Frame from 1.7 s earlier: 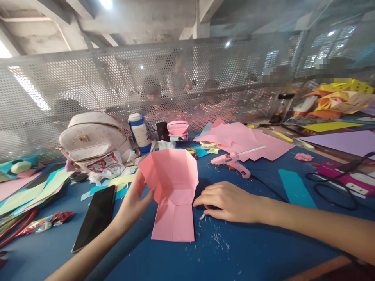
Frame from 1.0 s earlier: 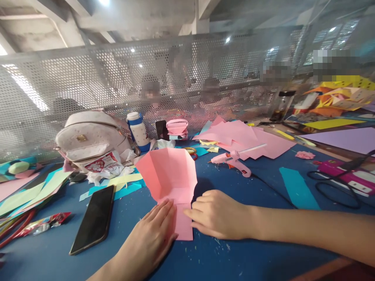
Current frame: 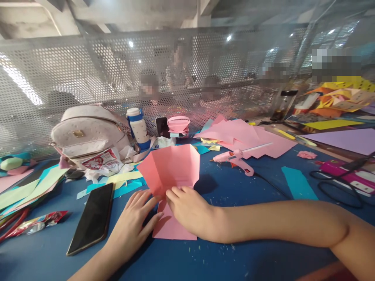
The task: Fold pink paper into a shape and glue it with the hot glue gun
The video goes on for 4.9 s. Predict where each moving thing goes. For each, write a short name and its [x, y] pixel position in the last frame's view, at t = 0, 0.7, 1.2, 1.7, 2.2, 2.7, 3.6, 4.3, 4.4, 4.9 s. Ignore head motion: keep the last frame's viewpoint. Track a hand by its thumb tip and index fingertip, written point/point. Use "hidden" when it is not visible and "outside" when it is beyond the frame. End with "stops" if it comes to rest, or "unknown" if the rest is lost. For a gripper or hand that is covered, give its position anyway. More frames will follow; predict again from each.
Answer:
left hand: [159, 210]/[164, 197] [169, 223]/[169, 198] [171, 227]/[167, 199] [170, 228]/[167, 200] [168, 224]/[165, 203] [167, 232]/[184, 211] [167, 219]/[168, 226] [158, 216]/[158, 220] [158, 217]/[159, 221] [170, 223]/[170, 221]
right hand: [178, 212]/[174, 204] [173, 210]/[173, 206] [176, 206]/[175, 204] [179, 204]/[176, 204] [190, 223]/[179, 209] [213, 227]/[198, 225] [193, 244]/[200, 225] [199, 233]/[204, 224] [210, 220]/[213, 216] [249, 170]/[249, 160]

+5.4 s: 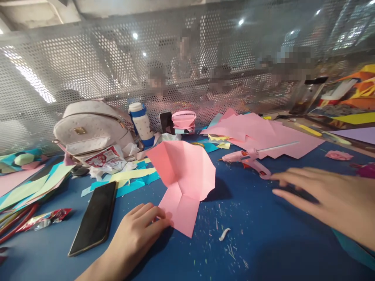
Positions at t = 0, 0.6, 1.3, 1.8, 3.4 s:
folded pink paper: [182, 186] [180, 185] [185, 185] [184, 186] [190, 186]
left hand: [164, 222]/[172, 222] [165, 195]/[164, 173] [174, 193]/[179, 175] [170, 194]/[176, 176] [177, 189]/[175, 169]
right hand: [276, 193]/[270, 179] [203, 209]/[191, 172] [198, 193]/[190, 164] [199, 190]/[189, 170] [200, 192]/[191, 182]

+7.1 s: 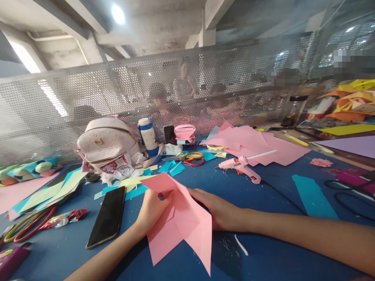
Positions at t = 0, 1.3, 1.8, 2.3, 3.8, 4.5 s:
folded pink paper: [180, 219] [183, 209] [192, 177] [182, 205] [180, 208] [191, 210]
left hand: [171, 193]/[171, 196] [174, 195]/[175, 188] [170, 186]/[178, 184] [158, 174]/[158, 182] [161, 178]/[174, 173] [163, 181]/[167, 169]

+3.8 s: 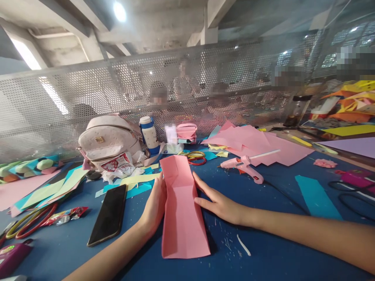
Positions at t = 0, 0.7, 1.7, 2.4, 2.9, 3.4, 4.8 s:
folded pink paper: [182, 208] [193, 209] [191, 205] [193, 229] [170, 222] [188, 178] [198, 196]
left hand: [162, 177]/[175, 172] [165, 180]/[169, 168] [165, 187]/[170, 188] [179, 199]/[174, 204] [176, 181]/[177, 194] [194, 186]/[189, 178] [186, 222]/[194, 215]
right hand: [195, 198]/[191, 173] [201, 178]/[196, 166] [205, 183]/[201, 188] [198, 196]/[206, 195] [201, 204]/[199, 200] [193, 214]/[188, 207] [217, 207]/[216, 211]

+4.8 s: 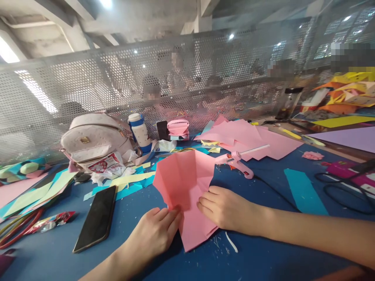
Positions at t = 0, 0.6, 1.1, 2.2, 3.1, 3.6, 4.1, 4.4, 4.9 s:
folded pink paper: [187, 195] [186, 182] [186, 180] [184, 181] [188, 195] [186, 199] [188, 192] [188, 184] [184, 181]
left hand: [174, 222]/[183, 214] [171, 222]/[183, 206] [175, 231]/[174, 225] [184, 257]/[187, 237] [182, 250]/[180, 244] [179, 241]/[186, 226] [175, 238]/[184, 228] [176, 241]/[172, 241] [184, 249]/[189, 228]
right hand: [206, 205]/[205, 209] [202, 203]/[194, 203] [198, 203]/[193, 201] [194, 208]/[190, 209] [207, 215]/[210, 206] [212, 239]/[219, 240] [199, 215]/[195, 215] [197, 204]/[193, 201] [194, 197]/[189, 197]

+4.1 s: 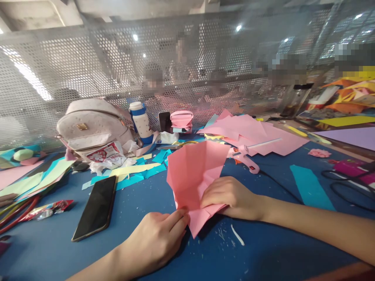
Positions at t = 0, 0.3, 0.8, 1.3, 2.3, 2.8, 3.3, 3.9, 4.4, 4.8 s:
folded pink paper: [195, 184] [194, 176] [190, 173] [190, 173] [191, 172] [191, 171] [191, 172] [193, 172] [191, 172] [183, 176]
left hand: [181, 230]/[190, 221] [183, 233]/[177, 234] [190, 242]/[196, 221] [184, 231]/[189, 216] [197, 248]/[195, 214] [198, 249]/[195, 214] [194, 250]/[193, 214] [192, 243]/[194, 214] [192, 244]/[193, 214] [185, 222]/[183, 205]
right hand: [209, 208]/[202, 208] [203, 197]/[199, 193] [200, 190]/[194, 190] [202, 188]/[192, 184] [210, 217]/[199, 203] [213, 216]/[198, 203] [214, 214]/[198, 201] [217, 207]/[203, 197] [218, 204]/[206, 198] [216, 192]/[221, 189]

